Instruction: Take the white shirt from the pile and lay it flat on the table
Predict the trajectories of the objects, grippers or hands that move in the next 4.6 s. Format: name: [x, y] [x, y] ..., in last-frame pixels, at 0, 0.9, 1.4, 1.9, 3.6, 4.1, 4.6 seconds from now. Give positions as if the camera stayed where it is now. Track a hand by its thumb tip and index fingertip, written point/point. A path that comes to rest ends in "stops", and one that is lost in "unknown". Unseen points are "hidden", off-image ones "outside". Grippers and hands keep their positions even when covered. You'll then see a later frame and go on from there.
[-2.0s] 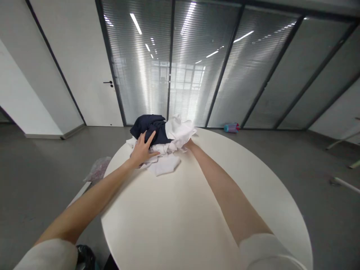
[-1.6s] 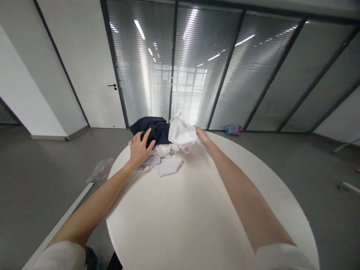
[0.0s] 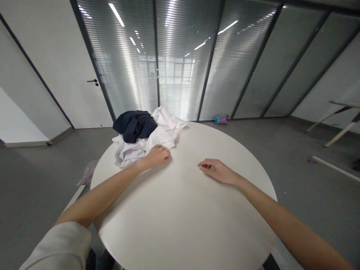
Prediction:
white button-up shirt: [165, 130] [165, 130] [165, 130] [165, 130] hidden [208, 150] [181, 176]
left hand: [171, 159]/[171, 160] [173, 208]/[184, 182] unknown

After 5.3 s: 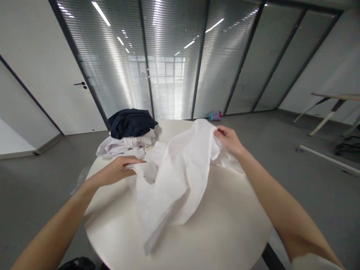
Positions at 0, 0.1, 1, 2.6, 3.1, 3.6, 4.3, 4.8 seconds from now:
white button-up shirt: [177, 171] [176, 170] [176, 157] [183, 154] [182, 156] [178, 159] [177, 159] [182, 159]
left hand: [138, 171]/[145, 163] [124, 160]/[129, 155] [150, 174]/[152, 174] [176, 142]/[171, 150] [164, 156]/[164, 157] [161, 158]/[161, 158] [162, 157]/[162, 158] [163, 160]/[165, 160]

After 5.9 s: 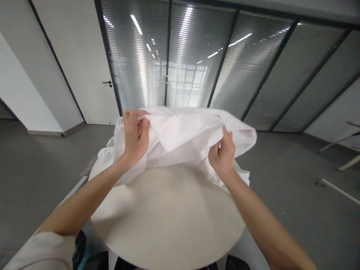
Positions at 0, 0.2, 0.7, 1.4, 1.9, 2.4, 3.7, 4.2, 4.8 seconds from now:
white button-up shirt: [180, 139] [186, 100] [195, 118] [174, 191] [176, 187] [172, 191] hidden [184, 185] [183, 185]
left hand: [146, 117]/[146, 118] [150, 60]/[132, 40] unknown
right hand: [216, 137]/[214, 117] [233, 98]/[255, 54] unknown

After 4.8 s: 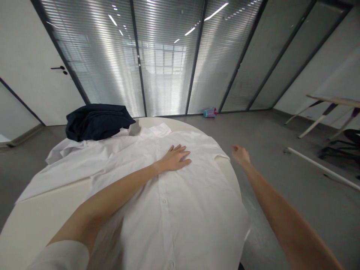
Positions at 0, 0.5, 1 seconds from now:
left hand: [191, 161]/[190, 153] [153, 147]/[149, 142] [164, 140]/[162, 134]
right hand: [231, 148]/[229, 147] [199, 148]/[201, 140] [200, 147]/[202, 140]

